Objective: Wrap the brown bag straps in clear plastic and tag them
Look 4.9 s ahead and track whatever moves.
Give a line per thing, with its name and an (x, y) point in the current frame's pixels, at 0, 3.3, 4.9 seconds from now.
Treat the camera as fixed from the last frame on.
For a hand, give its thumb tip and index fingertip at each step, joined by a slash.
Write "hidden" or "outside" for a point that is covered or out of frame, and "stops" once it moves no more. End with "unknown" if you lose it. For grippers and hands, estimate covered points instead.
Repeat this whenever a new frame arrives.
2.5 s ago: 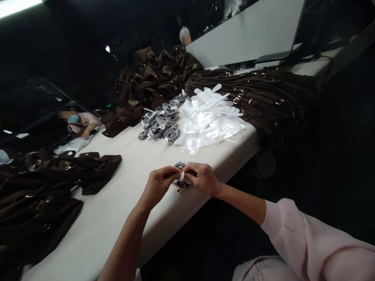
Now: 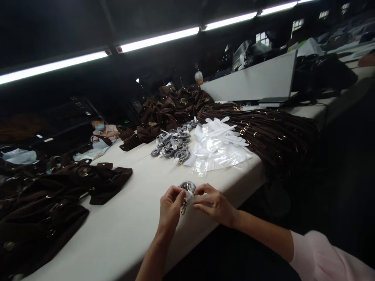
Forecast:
brown bag strap with gold hardware: hidden (201, 183) (234, 251)
left hand: (186, 189)/(184, 195) (190, 198)/(176, 172) outside/(179, 278)
right hand: (196, 203)/(192, 202) (216, 112)/(212, 95) (301, 219)/(305, 224)

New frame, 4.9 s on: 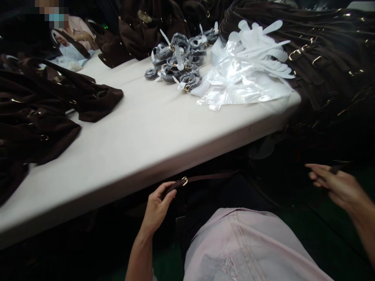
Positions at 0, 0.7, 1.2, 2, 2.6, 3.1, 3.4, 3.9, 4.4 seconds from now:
brown bag strap with gold hardware: (226, 175) (218, 197) (218, 199) (217, 193) (217, 199) (219, 204) (219, 211) (217, 203) (219, 203)
left hand: (176, 190)/(176, 184) (219, 205)/(223, 192) (198, 206)/(196, 207) (197, 207)/(196, 204) (205, 204)/(206, 202) (208, 208)/(208, 211) (213, 209)/(218, 201) (216, 205)/(220, 204) (219, 206)/(224, 206)
right hand: (298, 164)/(297, 167) (222, 196)/(216, 195) (252, 194)/(257, 197) (244, 199)/(239, 200) (233, 193)/(228, 194) (234, 200)/(236, 202) (226, 201)/(226, 203) (220, 201)/(221, 203) (224, 204)/(215, 198)

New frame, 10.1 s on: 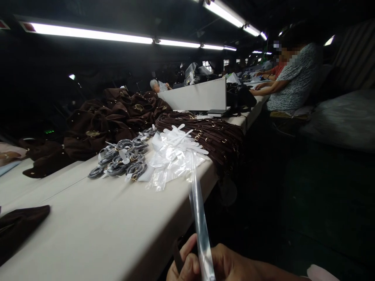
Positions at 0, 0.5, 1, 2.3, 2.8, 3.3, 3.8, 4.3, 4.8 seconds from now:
long clear plastic sleeve: (200, 219) (204, 249) (207, 272) outside outside outside outside (205, 262) (204, 265)

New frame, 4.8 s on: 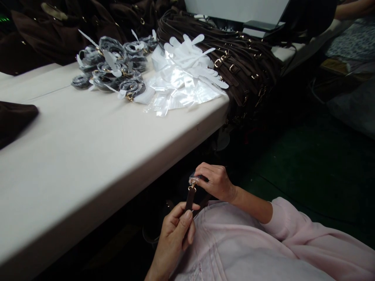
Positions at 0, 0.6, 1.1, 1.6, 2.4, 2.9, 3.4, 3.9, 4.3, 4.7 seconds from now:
brown bag strap with gold hardware: (190, 201) (189, 200) (189, 201) (185, 198) (193, 198) (192, 198) (188, 198) (191, 201) (193, 184) (189, 187)
long clear plastic sleeve: (195, 179) (193, 177) (192, 174) (189, 178) (201, 182) (197, 176) (198, 175) (194, 178) (202, 162) (192, 171)
left hand: (192, 210)/(198, 208) (190, 208)/(196, 206) (190, 207)/(197, 206) (184, 204)/(193, 205) (193, 199)/(197, 190) (189, 195)/(191, 187) (189, 201)/(186, 188) (191, 197)/(183, 181) (190, 196)/(194, 191) (192, 191)/(195, 192)
right hand: (193, 177)/(195, 178) (194, 178)/(193, 177) (196, 179)/(191, 175) (192, 188)/(186, 186) (200, 197)/(193, 194) (200, 185)/(195, 193) (196, 182)/(192, 186) (189, 194)/(188, 200) (199, 169)/(196, 171) (191, 179)/(188, 182)

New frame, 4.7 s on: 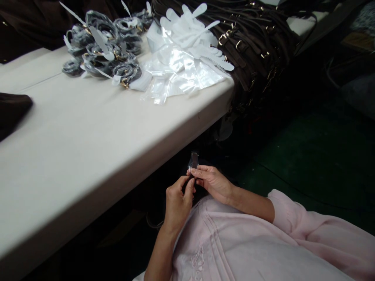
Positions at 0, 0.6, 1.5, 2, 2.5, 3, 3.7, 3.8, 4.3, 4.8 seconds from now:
brown bag strap with gold hardware: (190, 178) (195, 173) (185, 176) (190, 175) (187, 176) (184, 179) (185, 184) (185, 185) (184, 179) (189, 177)
long clear plastic sleeve: (193, 162) (205, 147) (200, 158) (195, 158) (195, 161) (190, 161) (196, 163) (196, 164) (191, 163) (191, 163)
left hand: (193, 181)/(196, 182) (188, 184)/(190, 186) (185, 181)/(186, 184) (192, 174)/(192, 174) (187, 176)/(187, 173) (188, 179)/(186, 171) (189, 175)/(187, 170) (188, 174)/(188, 172) (188, 178)/(185, 168) (190, 180)/(191, 169)
right hand: (192, 170)/(190, 173) (205, 152)/(202, 154) (193, 164)/(192, 172) (196, 161)/(191, 167) (194, 166)/(190, 172) (188, 172)/(185, 178) (188, 180)/(187, 186) (189, 179)/(189, 186) (189, 176)/(192, 180) (194, 171)/(189, 169)

